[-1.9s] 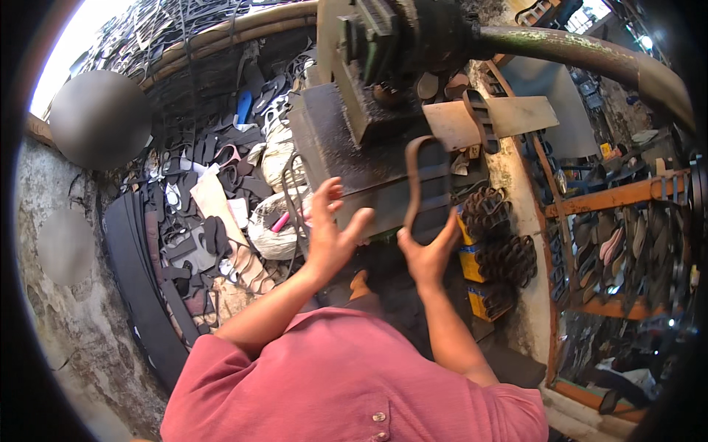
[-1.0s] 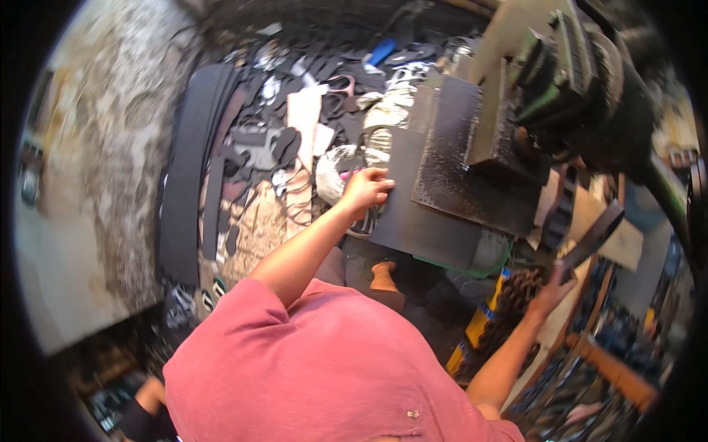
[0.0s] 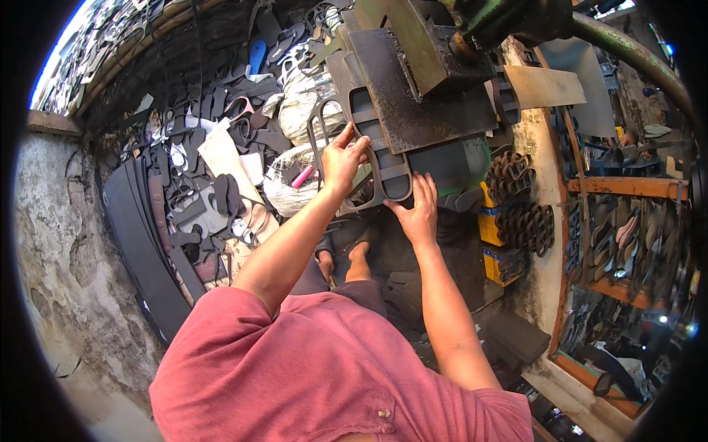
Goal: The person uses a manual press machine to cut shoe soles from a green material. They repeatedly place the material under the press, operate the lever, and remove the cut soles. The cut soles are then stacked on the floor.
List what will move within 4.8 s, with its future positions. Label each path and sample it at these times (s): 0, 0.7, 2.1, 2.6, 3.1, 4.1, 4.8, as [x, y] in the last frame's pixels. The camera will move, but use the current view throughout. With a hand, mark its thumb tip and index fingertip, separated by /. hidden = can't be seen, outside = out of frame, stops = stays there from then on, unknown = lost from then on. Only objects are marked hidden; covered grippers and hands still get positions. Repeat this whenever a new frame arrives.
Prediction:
sole-shaped metal cutting die: [382, 149] [415, 157] hidden hidden [357, 165] [423, 218] [403, 167]
dark rubber sheet: [426, 173] [449, 155] hidden hidden [407, 177] [400, 138] [400, 138]
long metal press lever: [639, 61] hidden [499, 133] [565, 105] [653, 72] stops
left hand: [367, 139]/[352, 125] [326, 126]/[322, 126] [505, 204]/[515, 196] [399, 172]/[388, 163] [378, 160]/[327, 154] [406, 249]/[417, 199] [423, 187]/[390, 149]
right hand: [388, 203]/[414, 176] [428, 174]/[447, 152] [487, 201]/[502, 205] unknown

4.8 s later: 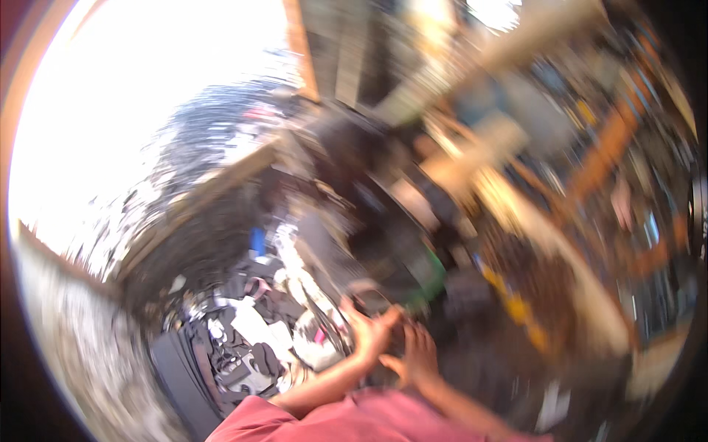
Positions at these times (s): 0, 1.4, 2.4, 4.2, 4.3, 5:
sole-shaped metal cutting die: [371, 304] [418, 288] [378, 307] hidden hidden hidden
dark rubber sheet: [382, 276] [375, 319] [403, 298] hidden hidden hidden
long metal press lever: [476, 66] [476, 66] [476, 66] [492, 70] [476, 51] [502, 255]
left hand: [395, 312]/[356, 294] [348, 324]/[349, 317] [363, 301]/[352, 288] [423, 68]/[404, 46] [460, 15]/outside [451, 328]/[451, 301]
right hand: [396, 352]/[416, 318] [407, 339]/[420, 320] [390, 342]/[406, 309] [488, 141]/[502, 100] [510, 96]/[521, 51] [506, 310]/[543, 298]

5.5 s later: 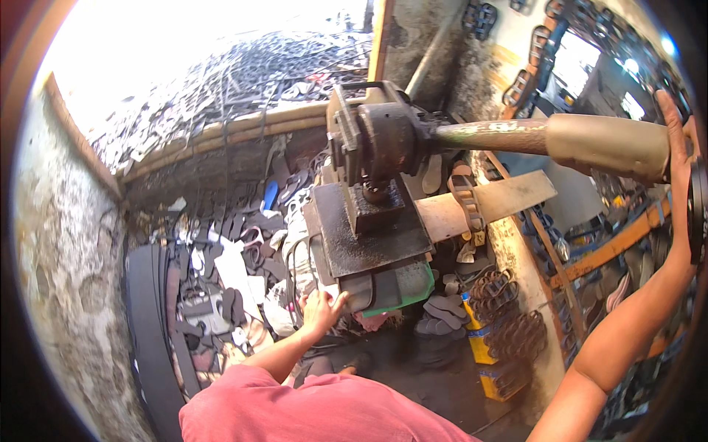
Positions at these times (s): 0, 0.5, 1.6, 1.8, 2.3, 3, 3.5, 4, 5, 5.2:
sole-shaped metal cutting die: [345, 287] [274, 318] [210, 421] [214, 326] [406, 381] [497, 291] [434, 213] [468, 293] hidden hidden
dark rubber sheet: [385, 287] [311, 332] hidden hidden hidden hidden hidden hidden hidden hidden
long metal press lever: [481, 239] [475, 136] [569, 105] [569, 105] [569, 105] [569, 105] hidden hidden hidden hidden
dark cut rubber sole: hidden [276, 318] [206, 423] [210, 327] [422, 364] outside outside outside [414, 436] [405, 440]
left hand: [347, 298]/[328, 290] [279, 319]/[273, 303] [181, 426]/[187, 422] [204, 331]/[196, 322] [409, 378]/[426, 341] [486, 300]/[496, 267] [460, 200]/[464, 180] [481, 356]/[496, 338] [433, 409]/[440, 392] [410, 421]/[422, 418]

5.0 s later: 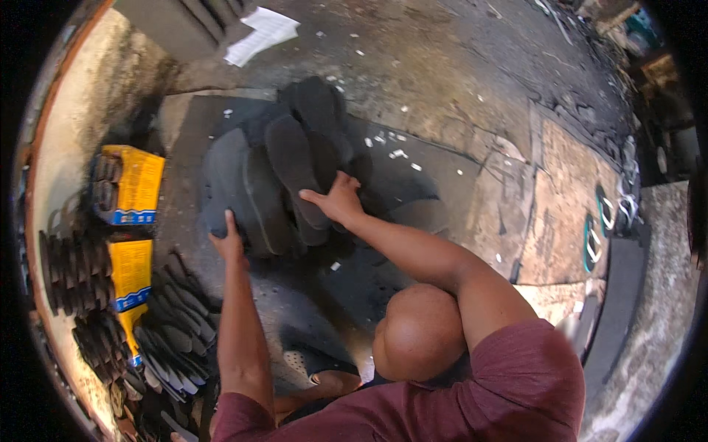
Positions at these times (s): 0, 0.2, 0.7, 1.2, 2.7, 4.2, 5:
dark cut rubber sole: [294, 166] [318, 166] [422, 232] [366, 193] [351, 201] hidden hidden
thin bunch of dark soles: [313, 215] [334, 204] [406, 244] [394, 215] [406, 208] [414, 169] [414, 169]
small stack of dark soles: [321, 114] [321, 114] [321, 114] [321, 114] [321, 114] [318, 117] [282, 87]
left hand: [230, 212]/[212, 231] [273, 228]/[244, 224] [392, 214]/[389, 190] [377, 217]/[370, 215] [369, 241]/[350, 227] [332, 216]/[311, 179] [307, 183]/[274, 166]
right hand: [304, 194]/[346, 175] [316, 192]/[338, 187] [421, 248]/[413, 243] [385, 234]/[401, 209] [390, 225]/[414, 204] [348, 132]/[371, 125] [297, 96]/[305, 96]

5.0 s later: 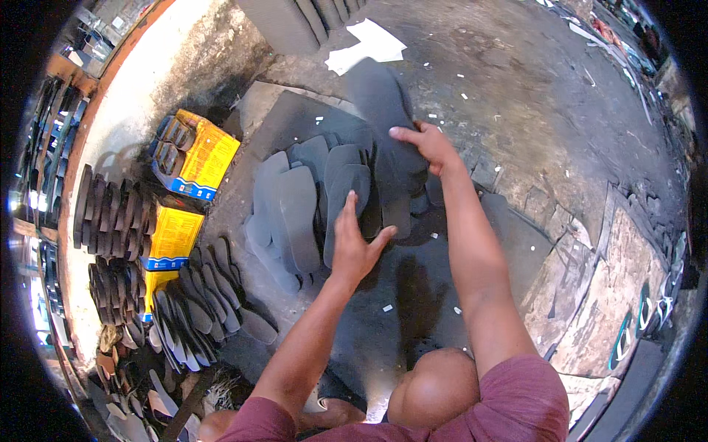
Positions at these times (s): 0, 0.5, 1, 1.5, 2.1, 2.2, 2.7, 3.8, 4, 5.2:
small stack of dark soles: [385, 122] [354, 169] [359, 263] [399, 271] [418, 246] [471, 233] [488, 242] stops
thick stack of dark soles: hidden hidden [341, 209] [341, 209] [341, 209] [341, 209] [368, 205] [405, 247] [396, 291] [429, 256]
left hand: [382, 224]/[352, 198] [370, 235]/[345, 211] [393, 288]/[356, 225] [407, 300]/[377, 238] [314, 235]/[277, 230] [315, 233]/[285, 229] [358, 227]/[328, 218] [411, 294]/[383, 236] [405, 332]/[365, 242] [273, 236]/[247, 216]
right hand: [393, 132]/[398, 131] [361, 192]/[369, 172] [388, 279]/[389, 228] [389, 293]/[390, 254] [429, 267]/[458, 247] [461, 255]/[482, 237] [366, 234]/[385, 230] [397, 312]/[405, 254] [400, 319]/[423, 240] [431, 286]/[466, 247]

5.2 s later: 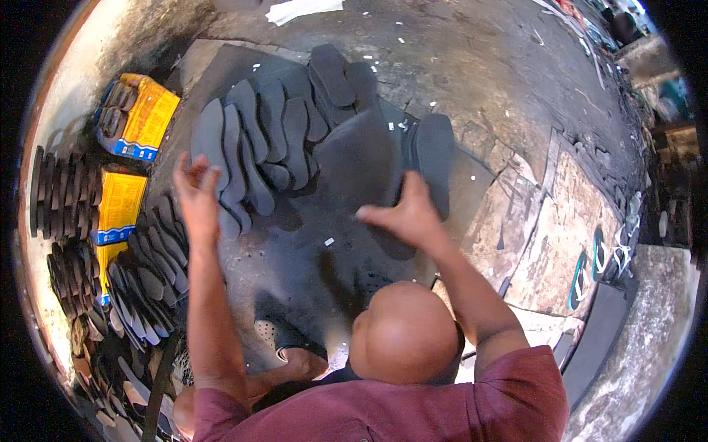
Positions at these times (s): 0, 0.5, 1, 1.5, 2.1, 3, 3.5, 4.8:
thick stack of dark soles: [365, 171] [445, 163] [378, 115] stops
dark cut rubber sole: [364, 86] [364, 86] [364, 86] [364, 86] [378, 81] hidden hidden hidden
fanned bunch of dark soles: [332, 83] [332, 83] [334, 72] [341, 89] [343, 108] [316, 100] [358, 114] [475, 162]
left hand: [214, 168]/[189, 153] [159, 177]/[133, 154] [252, 139]/[225, 125] unknown
right hand: [371, 208]/[405, 172] [450, 155]/[463, 159] [334, 94]/[358, 72] [325, 105]/[365, 102] [383, 93]/[396, 97] [300, 120]/[336, 114] [344, 130]/[380, 111] [460, 164]/[481, 169]

